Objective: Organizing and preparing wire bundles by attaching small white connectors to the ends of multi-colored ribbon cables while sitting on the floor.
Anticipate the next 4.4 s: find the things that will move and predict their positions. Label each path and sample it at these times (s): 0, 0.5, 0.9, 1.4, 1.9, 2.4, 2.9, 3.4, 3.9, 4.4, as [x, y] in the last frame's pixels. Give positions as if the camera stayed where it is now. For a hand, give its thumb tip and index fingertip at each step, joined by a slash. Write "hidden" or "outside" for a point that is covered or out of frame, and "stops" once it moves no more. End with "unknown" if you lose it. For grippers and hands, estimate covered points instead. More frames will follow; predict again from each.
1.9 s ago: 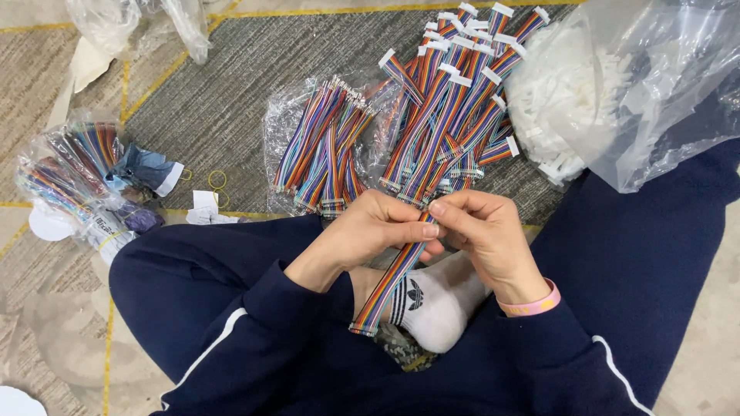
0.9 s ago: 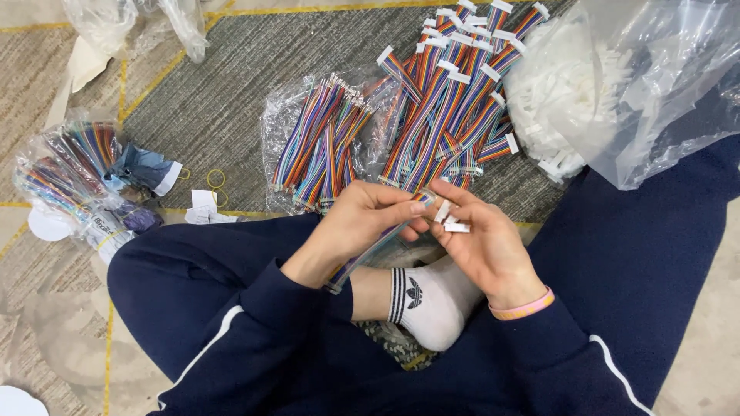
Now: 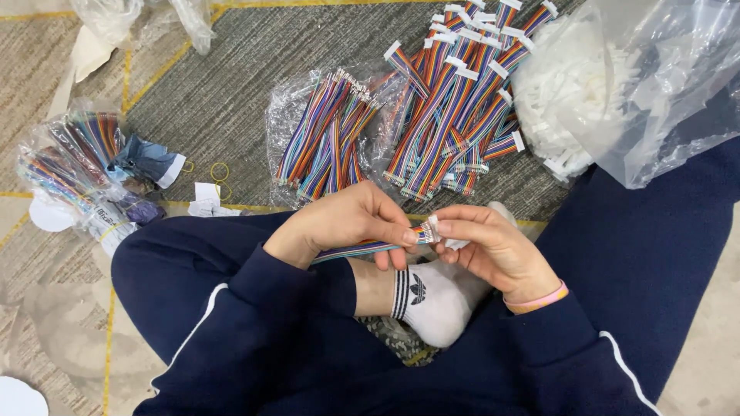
rainbow ribbon cable: [356, 248] [355, 249] [356, 248] [357, 248] [356, 248] [351, 241] [352, 241] [352, 241] [354, 234] [355, 235]
small white connector: [434, 225] [429, 230] [425, 232] [423, 233] [425, 236] [423, 235] [422, 234] [424, 231] [426, 225] [426, 225]
right hand: [442, 226]/[430, 218] [438, 232]/[427, 220] [433, 234]/[426, 220] [431, 235]/[424, 218] [431, 242]/[424, 223] [426, 242]/[422, 229] [425, 241]/[422, 229] [422, 237]/[421, 227] [423, 229]/[422, 219] [423, 228]/[420, 219]

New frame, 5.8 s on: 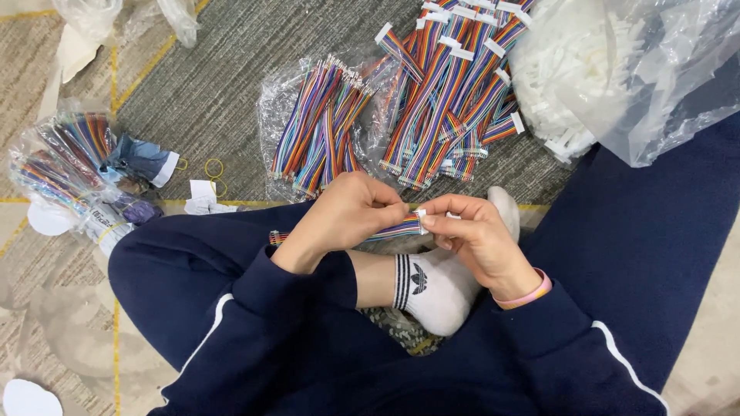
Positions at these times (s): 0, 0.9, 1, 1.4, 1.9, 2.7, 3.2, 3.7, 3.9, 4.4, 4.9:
rainbow ribbon cable: [349, 232] [351, 226] [352, 222] [346, 222] [348, 217] [347, 212] [347, 208] [354, 205] [354, 210] [412, 155] [417, 130]
small white connector: [422, 220] [425, 216] [426, 214] [421, 214] [421, 217] [421, 212] [423, 214] [429, 205] [430, 205] [462, 101] [458, 74]
left hand: [397, 213]/[401, 225] [404, 213]/[409, 224] [396, 220]/[405, 231] [398, 218]/[404, 229] [403, 218]/[410, 230] [399, 204]/[406, 212] [405, 211]/[406, 222] [409, 209]/[404, 217] [412, 208]/[404, 218] [411, 182]/[408, 157] [333, 171]/[308, 165]
right hand: [422, 221]/[419, 213] [422, 216]/[421, 207] [423, 214]/[422, 205] [417, 219]/[416, 209] [414, 222]/[415, 212] [418, 217]/[417, 206] [416, 220]/[415, 209] [426, 209]/[425, 197] [425, 209]/[424, 200] [518, 139]/[505, 142] [513, 158]/[500, 150]

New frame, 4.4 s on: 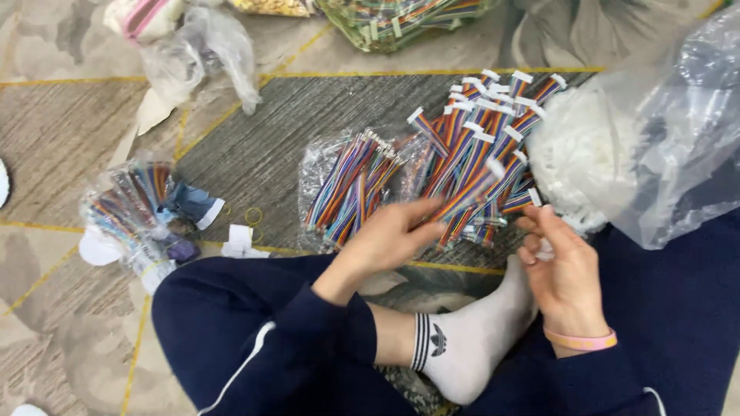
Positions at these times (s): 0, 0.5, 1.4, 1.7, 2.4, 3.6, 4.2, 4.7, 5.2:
rainbow ribbon cable: [449, 209] [455, 188] stops
small white connector: [495, 169] [492, 147] stops
rainbow ribbon cable: hidden [358, 175] [402, 206] [398, 213] [396, 233] [414, 308] [409, 288] [394, 274] [386, 277]
small white connector: hidden hidden hidden hidden hidden hidden hidden [456, 258] [452, 277]
left hand: [444, 232]/[442, 210] [369, 214]/[346, 206] [417, 288]/[417, 280] [417, 270]/[425, 268] [399, 230]/[411, 238] [456, 279]/[457, 279] [450, 263]/[452, 267] [443, 275]/[448, 275] [437, 289]/[445, 286]
right hand: [543, 206]/[530, 207] [537, 222]/[525, 214] [418, 289]/[403, 286] [421, 285]/[414, 294] [429, 304]/[425, 309] [449, 251]/[440, 245] [477, 231]/[463, 262] [461, 264]/[448, 243] [457, 285]/[444, 265]

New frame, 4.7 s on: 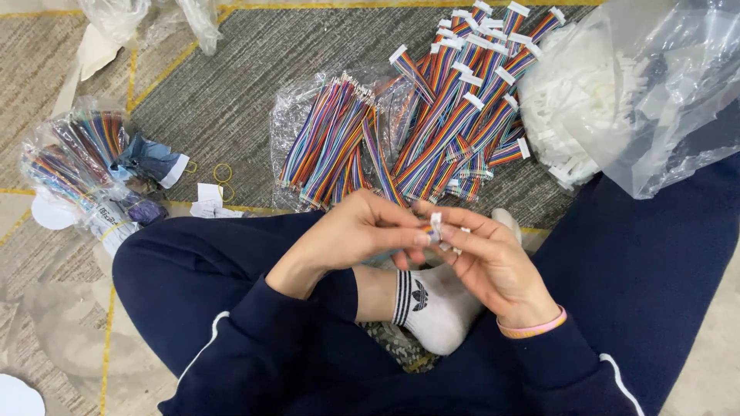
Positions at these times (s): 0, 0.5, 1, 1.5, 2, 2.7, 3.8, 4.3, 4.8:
rainbow ribbon cable: [370, 245] [363, 249] [360, 257] [360, 256] [360, 255] [358, 251] [359, 243] [361, 233] [368, 184]
small white connector: [436, 224] [433, 244] [433, 244] [435, 244] [434, 247] [427, 249] [433, 233] [437, 223] [445, 172]
left hand: [422, 243]/[428, 242] [417, 258]/[425, 254] [412, 259]/[413, 260] [413, 259]/[415, 262] [412, 261]/[411, 261] [406, 258]/[408, 258] [417, 241]/[417, 254] [416, 226]/[426, 235] [425, 180]/[432, 190]
right hand: [441, 229]/[427, 208] [438, 252]/[424, 231] [444, 246]/[430, 233] [444, 248]/[430, 232] [444, 247]/[430, 234] [430, 253]/[424, 240] [430, 236]/[429, 226] [434, 225]/[433, 213] [445, 173]/[441, 165]

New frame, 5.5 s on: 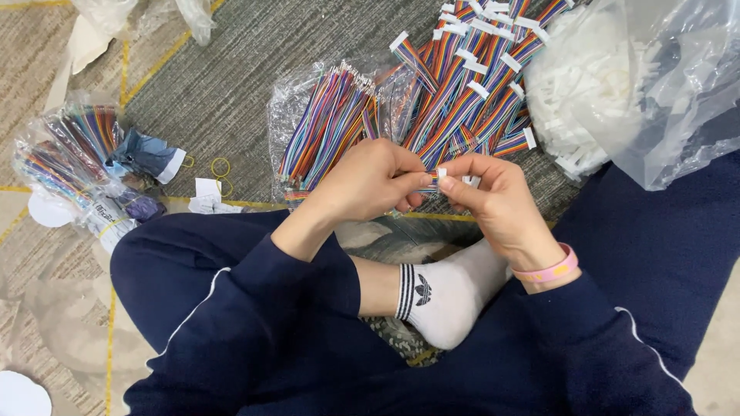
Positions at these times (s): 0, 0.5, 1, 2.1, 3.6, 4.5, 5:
rainbow ribbon cable: [364, 192] [366, 195] [366, 194] [371, 204] [456, 112] stops
small white connector: [442, 178] [443, 180] [440, 182] [443, 190] [487, 51] stops
rainbow ribbon cable: [370, 126] [370, 126] [370, 126] [370, 126] [385, 147] [444, 116] [405, 125]
left hand: [418, 183]/[428, 192] [423, 185]/[427, 201] [417, 184]/[419, 197] [421, 187]/[412, 204] [385, 139]/[382, 156] [428, 180]/[433, 176] [423, 149]/[432, 157]
right hand: [438, 182]/[437, 171] [440, 187]/[440, 176] [436, 184]/[435, 175] [444, 191]/[437, 184] [408, 204]/[397, 209] [434, 193]/[428, 199] [416, 207]/[421, 227]

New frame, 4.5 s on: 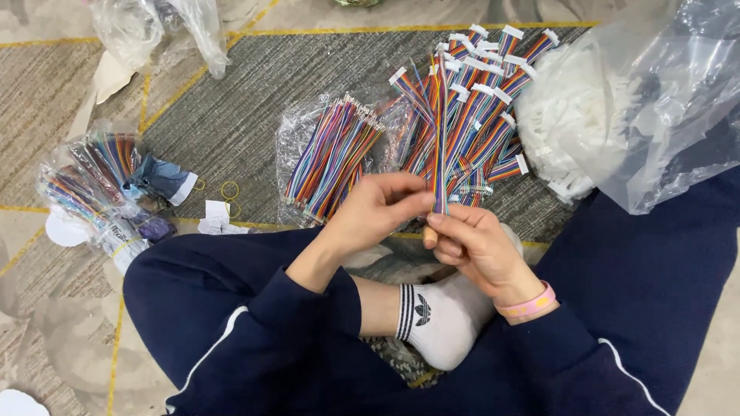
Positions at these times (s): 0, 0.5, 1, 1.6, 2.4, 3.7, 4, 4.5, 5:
rainbow ribbon cable: [441, 148] [406, 156] [387, 180] [400, 264] [402, 272] [391, 254] [389, 242] [380, 241] [376, 247]
small white connector: hidden hidden hidden hidden hidden hidden [468, 216] [445, 212] [435, 230]
left hand: [427, 204]/[432, 201] [422, 176]/[431, 184] [380, 145]/[392, 151] [437, 225]/[438, 230] [440, 228]/[440, 237] [444, 216]/[449, 225] [435, 209]/[440, 215] [427, 230]/[435, 231] [426, 245]/[432, 250]
right hand: [433, 217]/[427, 222] [417, 229]/[421, 248] [409, 252]/[428, 273] [446, 193]/[425, 196] [438, 203]/[430, 203] [450, 190]/[442, 199] [469, 196]/[450, 173] [448, 223]/[437, 197] [443, 236]/[435, 224]

